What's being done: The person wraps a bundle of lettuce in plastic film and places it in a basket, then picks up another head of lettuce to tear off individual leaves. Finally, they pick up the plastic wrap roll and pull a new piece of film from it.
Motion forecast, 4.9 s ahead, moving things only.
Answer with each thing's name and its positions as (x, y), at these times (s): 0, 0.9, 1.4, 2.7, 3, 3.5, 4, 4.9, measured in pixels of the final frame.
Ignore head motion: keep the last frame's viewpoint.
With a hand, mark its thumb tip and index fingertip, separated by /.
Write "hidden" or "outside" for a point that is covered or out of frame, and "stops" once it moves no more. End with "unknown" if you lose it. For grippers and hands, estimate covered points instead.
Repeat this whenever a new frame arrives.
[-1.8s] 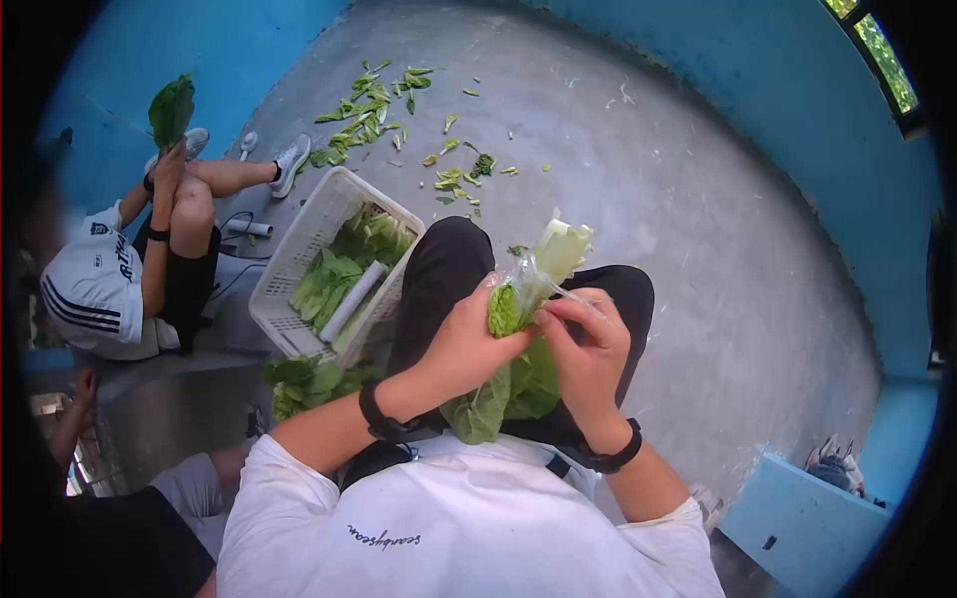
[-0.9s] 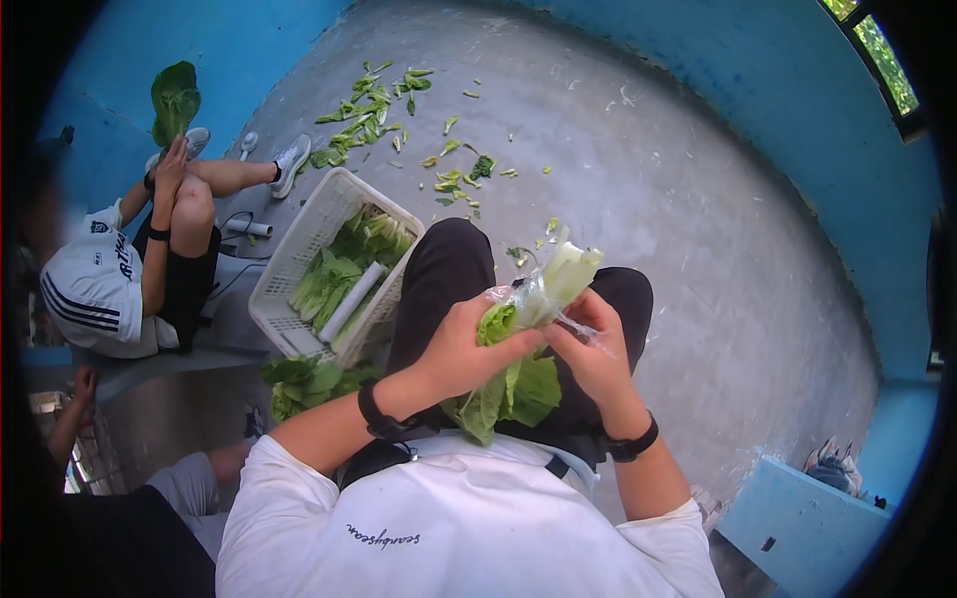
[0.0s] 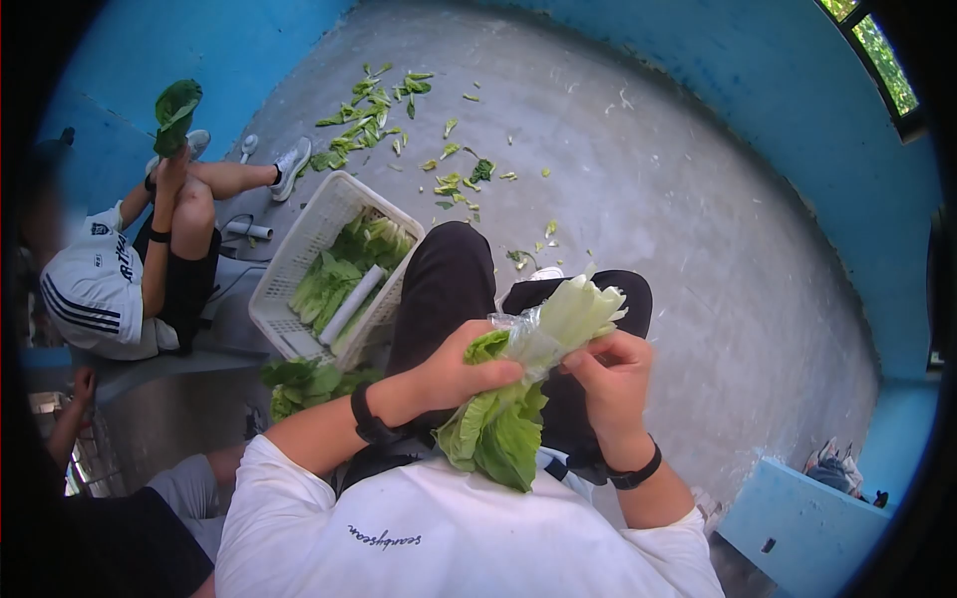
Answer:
film-wrapped lettuce bundle: (523, 366) (534, 364) (528, 367) (274, 424) (333, 456) (369, 431) (376, 426) (391, 410)
left hand: (520, 370)/(537, 356) (538, 407)/(544, 322) (525, 405)/(541, 374) (250, 413)/(254, 411) (296, 457)/(308, 455) (322, 430)/(340, 437) (337, 435)/(340, 433) (294, 331)/(281, 317)
right hand: (563, 357)/(564, 350) (560, 334)/(557, 299) (558, 365)/(534, 297) (586, 308)/(579, 288) (579, 309)/(573, 287) (563, 308)/(559, 291) (571, 311)/(564, 304) (609, 275)/(591, 274)

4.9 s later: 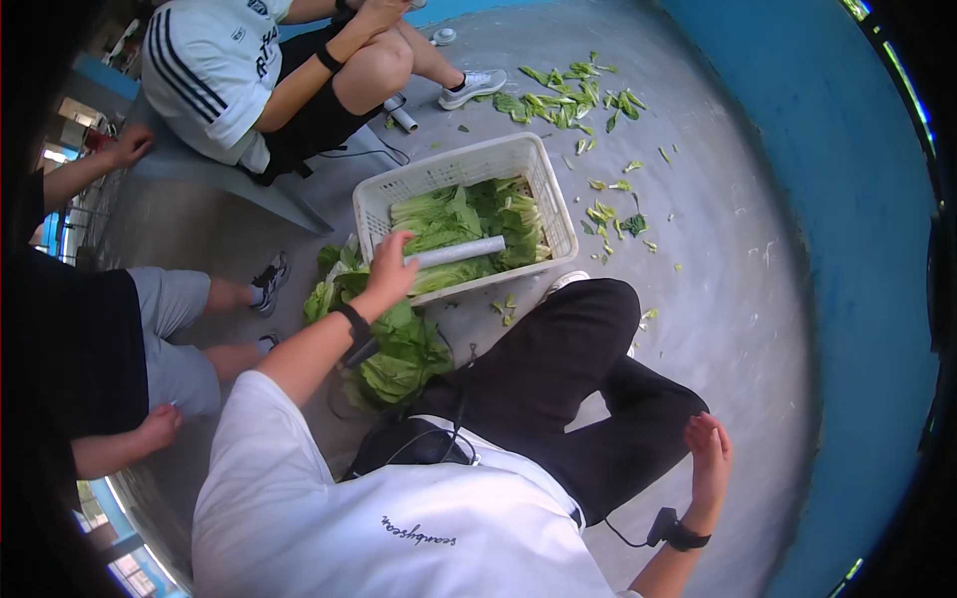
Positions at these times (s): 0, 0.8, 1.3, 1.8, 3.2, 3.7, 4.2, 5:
small head of lettuce: hidden hidden hidden hidden (521, 256) (534, 220) (618, 275) (653, 499)
left hand: (412, 258)/(408, 237) (491, 251)/(491, 237) (532, 247)/(532, 232) (536, 250)/(534, 240) (533, 240)/(525, 230) (528, 204)/(529, 193) (628, 248)/(637, 224) (664, 491)/(688, 478)
right hand: (715, 428)/(704, 415) (727, 353)/(715, 347) (738, 339)/(727, 339) (742, 333)/(732, 334) (737, 334)/(727, 334) (747, 401)/(738, 391) (727, 470)/(713, 463) (687, 540)/(697, 524)

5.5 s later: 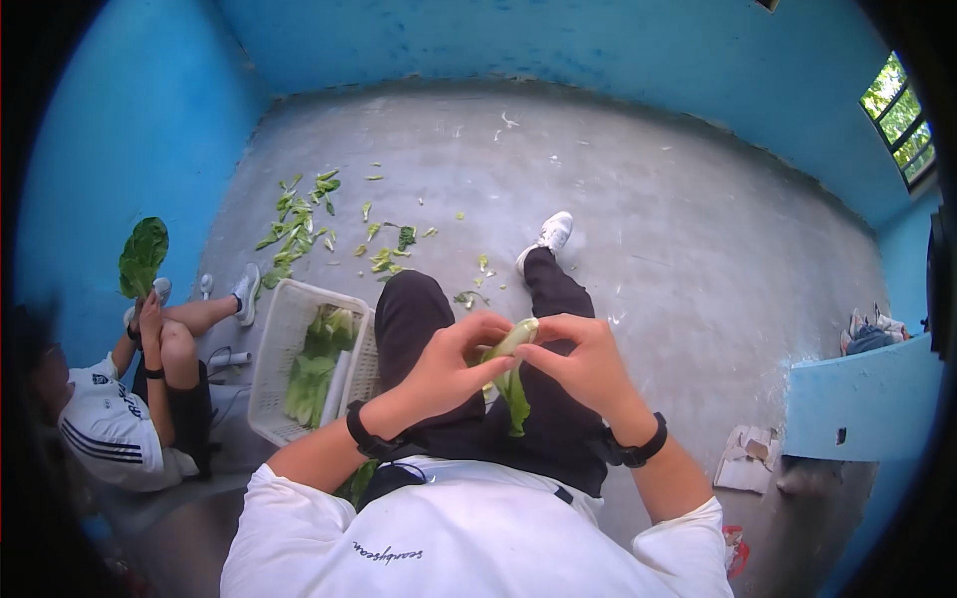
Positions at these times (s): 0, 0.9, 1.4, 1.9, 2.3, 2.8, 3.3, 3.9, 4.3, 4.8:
small head of lettuce: (508, 366) (432, 324) (421, 339) (393, 349) (385, 362) (411, 357) (406, 357) (415, 357) (412, 369) (412, 372)
bunch of loose lettuce leaves: hidden hidden (499, 314) (573, 322) (632, 352) (659, 327) (584, 331) (553, 346) (510, 325) (443, 300)
left hand: (510, 360)/(515, 333) (434, 334)/(438, 308) (424, 347)/(429, 324) (372, 313)/(392, 298) (356, 316)/(378, 299) (403, 306)/(412, 295) (395, 315)/(401, 308) (410, 321)/(412, 314) (419, 332)/(421, 325) (420, 333)/(425, 327)
right hand: (526, 350)/(524, 331) (462, 325)/(463, 325) (491, 326)/(496, 319) (545, 296)/(541, 303) (628, 307)/(609, 317) (640, 318)/(633, 322) (567, 341)/(569, 345) (534, 339)/(546, 352) (491, 338)/(501, 340) (415, 314)/(426, 309)

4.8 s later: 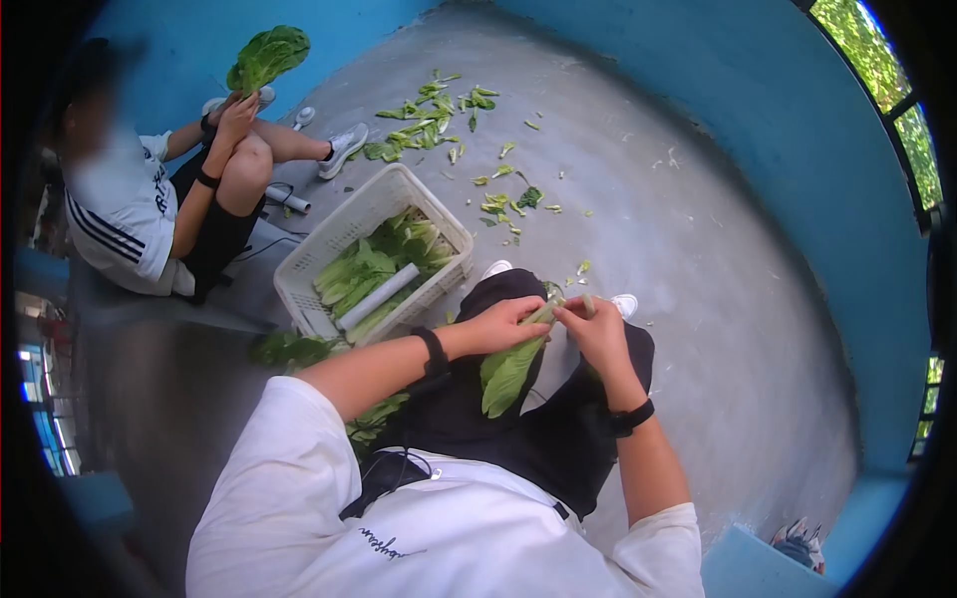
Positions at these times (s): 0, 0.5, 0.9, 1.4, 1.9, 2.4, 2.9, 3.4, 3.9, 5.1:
small head of lettuce: (514, 357) (513, 347) (512, 343) (509, 342) (525, 351) (539, 358) (523, 354) (512, 343) (509, 341) (521, 363)
bunch of loose lettuce leaves: (592, 314) (575, 385) (615, 397) (633, 427) (605, 395) (577, 388) (588, 381) (587, 385) (593, 387) (582, 392)
left hand: (547, 327)/(551, 321) (548, 323)/(556, 322) (546, 314)/(550, 314) (538, 308)/(544, 310) (536, 307)/(548, 304) (546, 334)/(554, 333) (547, 330)/(549, 335) (542, 327)/(536, 337) (536, 308)/(535, 328) (547, 350)/(545, 344)
right hand: (560, 310)/(568, 309) (568, 316)/(568, 326) (588, 336)/(598, 350) (648, 355)/(634, 372) (588, 331)/(589, 332) (558, 325)/(560, 317) (569, 323)/(565, 328) (571, 330)/(567, 339) (588, 325)/(575, 334) (563, 339)/(560, 341)

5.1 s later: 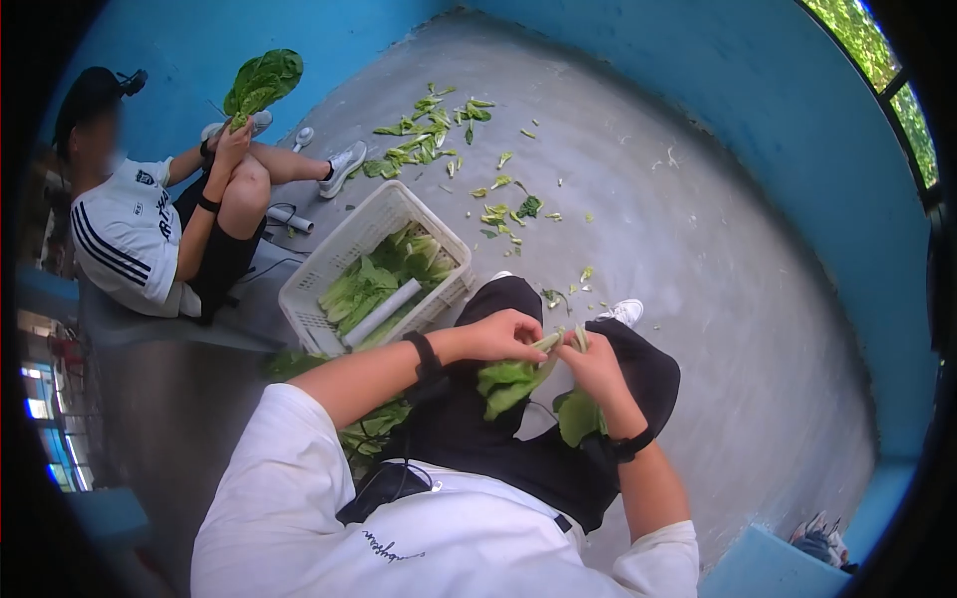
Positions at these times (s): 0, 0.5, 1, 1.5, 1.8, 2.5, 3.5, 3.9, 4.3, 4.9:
small head of lettuce: (516, 374) (504, 354) (506, 357) (505, 354) (518, 352) (520, 359) (518, 342) (526, 345) (524, 370) (525, 350)
bunch of loose lettuce leaves: (579, 401) (575, 398) (597, 406) (610, 392) (578, 398) (579, 396) (588, 390) (577, 394) (574, 400) (581, 391)
left hand: (542, 360)/(540, 354) (536, 352)/(532, 348) (540, 355)/(537, 358) (534, 340)/(535, 346) (537, 337)/(550, 341) (538, 350)/(541, 347) (533, 340)/(539, 338) (537, 337)/(546, 340) (543, 365)/(539, 348) (542, 350)/(541, 344)
right hand: (557, 348)/(554, 351) (552, 341)/(551, 350) (570, 350)/(568, 365) (603, 329)/(595, 341) (578, 331)/(566, 341) (549, 342)/(552, 344) (580, 334)/(573, 339) (577, 338)/(565, 345) (549, 343)/(551, 350) (553, 346)/(554, 351)

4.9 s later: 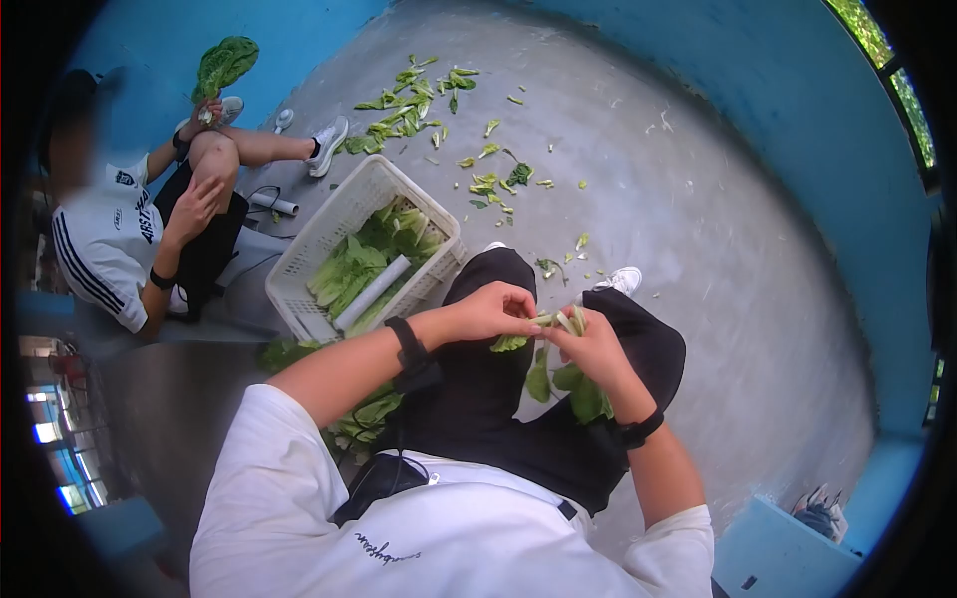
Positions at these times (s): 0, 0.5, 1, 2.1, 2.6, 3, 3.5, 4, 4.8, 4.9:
small head of lettuce: (517, 333) (509, 340) (497, 340) (502, 345) (527, 366) (520, 383) (529, 437) (546, 459) (504, 382) (517, 363)
bunch of loose lettuce leaves: (579, 377) (587, 383) (597, 393) (569, 385) (564, 375) (593, 386) (609, 393) (605, 430) (650, 430) (654, 412)
left hand: (536, 333)/(535, 326) (531, 336)/(529, 335) (511, 337)/(513, 338) (533, 343)/(531, 344) (526, 373)/(520, 369) (528, 393)/(520, 386) (532, 432)/(513, 445) (545, 464)/(539, 463) (505, 389)/(486, 382) (520, 369)/(500, 375)
right hand: (547, 329)/(549, 333) (556, 342)/(557, 348) (574, 352)/(575, 357) (540, 336)/(546, 329) (545, 379)/(550, 366) (546, 404)/(544, 381) (554, 435)/(565, 431) (563, 469)/(560, 457) (631, 388)/(624, 399) (649, 338)/(633, 345)

